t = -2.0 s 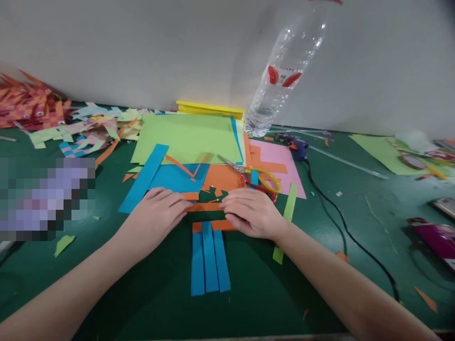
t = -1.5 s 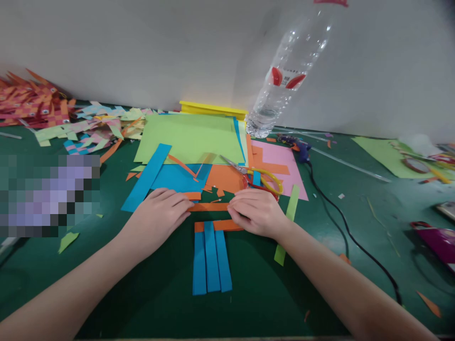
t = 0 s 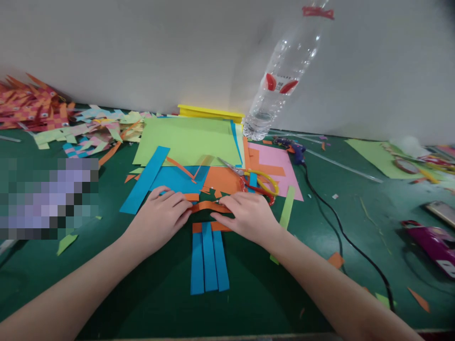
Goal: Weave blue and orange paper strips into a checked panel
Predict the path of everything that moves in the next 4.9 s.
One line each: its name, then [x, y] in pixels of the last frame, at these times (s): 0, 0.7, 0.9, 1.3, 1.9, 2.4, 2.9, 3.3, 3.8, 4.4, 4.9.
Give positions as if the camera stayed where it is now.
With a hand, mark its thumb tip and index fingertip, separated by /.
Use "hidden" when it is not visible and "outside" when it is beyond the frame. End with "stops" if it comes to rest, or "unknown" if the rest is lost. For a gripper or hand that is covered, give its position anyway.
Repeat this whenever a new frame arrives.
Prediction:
blue and orange woven paper panel: [210, 252] [210, 252] [210, 252] [209, 252] [210, 255] [208, 254] [211, 250] [212, 240] [214, 238] [216, 241] [216, 243]
orange paper strip: [210, 206] [252, 164] [257, 172] stops
folded orange paper strip: [186, 197] [186, 197] [186, 197] [186, 197] [186, 197] [186, 197] [186, 197] [186, 197] [187, 197] [187, 199] [198, 210]
left hand: [190, 209]/[192, 209] [185, 196]/[189, 199] [198, 213]/[196, 207] [198, 234]/[194, 222] [198, 236]/[193, 228] [200, 233]/[198, 230] [205, 228]/[199, 229] [193, 211]/[194, 202] [179, 200]/[184, 196] [180, 200]/[188, 190] [185, 212]/[201, 204]
right hand: [212, 214]/[223, 204] [265, 172]/[265, 166] [236, 198]/[233, 193] [216, 235]/[219, 224] [211, 238]/[214, 222] [211, 235]/[217, 227] [211, 230]/[212, 227] [215, 222]/[215, 221] [218, 220]/[218, 220] [220, 222]/[219, 223] [220, 225]/[220, 224]

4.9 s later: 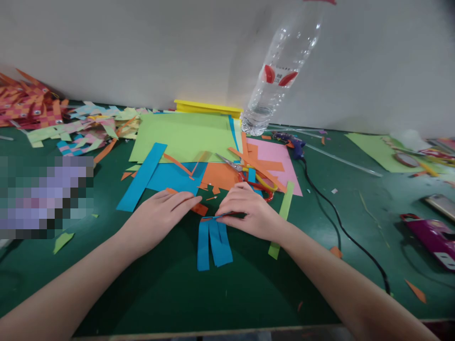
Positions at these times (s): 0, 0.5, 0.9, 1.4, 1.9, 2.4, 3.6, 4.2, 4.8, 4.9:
blue and orange woven paper panel: [214, 240] [214, 244] [214, 244] [214, 244] [213, 234] stops
folded orange paper strip: [195, 207] [191, 201] [190, 204] [190, 208] [191, 225] [190, 215] [204, 229] [204, 215] [198, 213] [199, 210]
left hand: [183, 209]/[199, 201] [184, 212]/[201, 210] [192, 212]/[196, 212] [184, 210]/[195, 192] [192, 228]/[192, 233] [190, 216]/[197, 220] [199, 225]/[211, 226] [199, 219]/[203, 220] [195, 214]/[201, 215] [195, 214]/[200, 214]
right hand: [218, 221]/[218, 220] [218, 223]/[217, 224] [218, 224]/[217, 224] [218, 225]/[217, 224] [217, 216]/[219, 215] [218, 214]/[219, 213] [216, 208]/[214, 193] [212, 240]/[204, 216] [214, 245]/[205, 221] [212, 245]/[204, 219]

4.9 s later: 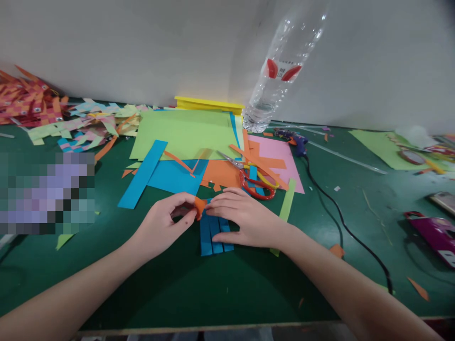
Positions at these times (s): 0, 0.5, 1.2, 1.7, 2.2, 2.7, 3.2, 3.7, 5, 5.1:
folded orange paper strip: [200, 207] [201, 203] [196, 210] [194, 208] [195, 209] [194, 208] [193, 208] stops
left hand: [196, 211]/[202, 211] [195, 209]/[202, 207] [189, 210]/[200, 207] [188, 210]/[199, 204] [190, 210]/[200, 207] [189, 211]/[199, 208] [187, 211]/[199, 208] [188, 212]/[199, 209] [189, 212]/[193, 205] [190, 213]/[189, 211]
right hand: [213, 242]/[205, 216] [206, 248]/[203, 221] [206, 235]/[201, 221] [206, 240]/[201, 222] [202, 252]/[202, 223] [203, 243]/[201, 224] [205, 238]/[201, 225] [205, 235]/[201, 225] [209, 204]/[206, 210] [209, 204]/[207, 211]

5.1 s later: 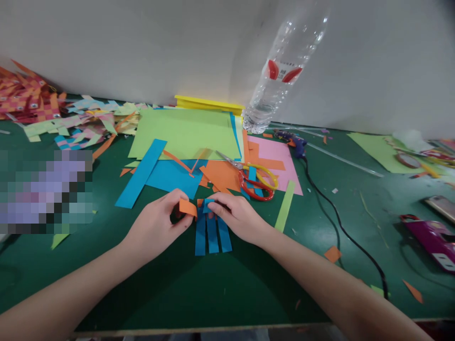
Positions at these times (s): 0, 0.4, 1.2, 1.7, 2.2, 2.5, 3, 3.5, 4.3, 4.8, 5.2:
orange paper strip: [219, 184] [219, 184] [219, 184] [219, 184] [219, 184] [219, 184] [233, 200] [256, 183] [267, 170] stops
folded orange paper strip: [188, 208] [215, 219] [215, 217] [218, 217] [211, 210] [216, 211] [220, 217] [220, 217] [220, 217] [220, 214] [216, 213]
left hand: [189, 213]/[188, 211] [199, 223]/[201, 224] [197, 217]/[201, 221] [200, 222]/[210, 219] [200, 226]/[210, 225] [201, 227]/[208, 227] [201, 226]/[207, 228] [201, 227]/[206, 229] [200, 227]/[206, 229] [201, 228]/[208, 225] [201, 227]/[208, 224]
right hand: [208, 204]/[205, 211] [208, 203]/[209, 213] [213, 201]/[203, 213] [226, 195]/[214, 195] [229, 201]/[224, 205] [223, 231]/[221, 218] [237, 206]/[239, 201] [244, 184]/[249, 182] [232, 207]/[246, 210] [237, 209]/[235, 220] [221, 246]/[217, 221]

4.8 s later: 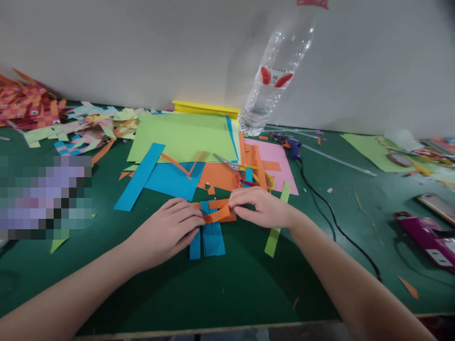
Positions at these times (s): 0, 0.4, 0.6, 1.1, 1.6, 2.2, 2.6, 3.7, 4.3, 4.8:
folded orange paper strip: [217, 215] [214, 214] [214, 214] [214, 213] [209, 218] [216, 219] [221, 217] [208, 219] stops
left hand: [199, 229]/[206, 226] [198, 228]/[206, 225] [198, 228]/[206, 226] [199, 228]/[206, 225] [200, 229]/[210, 225] [200, 231]/[213, 224] [200, 230]/[211, 225] [193, 222]/[195, 201] [194, 221]/[196, 205] [194, 222]/[200, 208]
right hand: [233, 209]/[232, 220] [219, 246]/[214, 222] [216, 249]/[214, 222] [217, 230]/[216, 226] [218, 211]/[212, 211] [217, 201]/[213, 199] [221, 195]/[213, 201] [214, 252]/[203, 211] [212, 255]/[202, 213] [213, 243]/[207, 206]

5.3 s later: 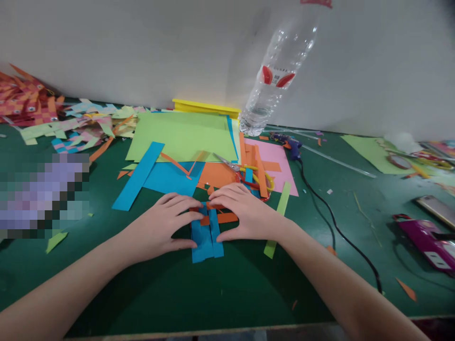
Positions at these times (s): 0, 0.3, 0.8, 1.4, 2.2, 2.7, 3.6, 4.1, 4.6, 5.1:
folded orange paper strip: [209, 220] [209, 220] [208, 220] [208, 218] [208, 218] [207, 216] [207, 215] [208, 210] stops
left hand: [195, 243]/[204, 221] [195, 241]/[204, 221] [196, 241]/[206, 230] [195, 240]/[206, 229] [189, 225]/[202, 208] [191, 223]/[202, 211] [189, 217]/[202, 212] [190, 218]/[201, 217] [185, 208]/[196, 203] [184, 192]/[190, 172]
right hand: [217, 244]/[209, 208] [218, 244]/[211, 212] [218, 245]/[210, 210] [216, 235]/[209, 210] [222, 225]/[213, 210] [222, 221]/[213, 210] [221, 219]/[214, 212] [221, 213]/[216, 209] [220, 213]/[216, 207] [216, 216]/[212, 210]

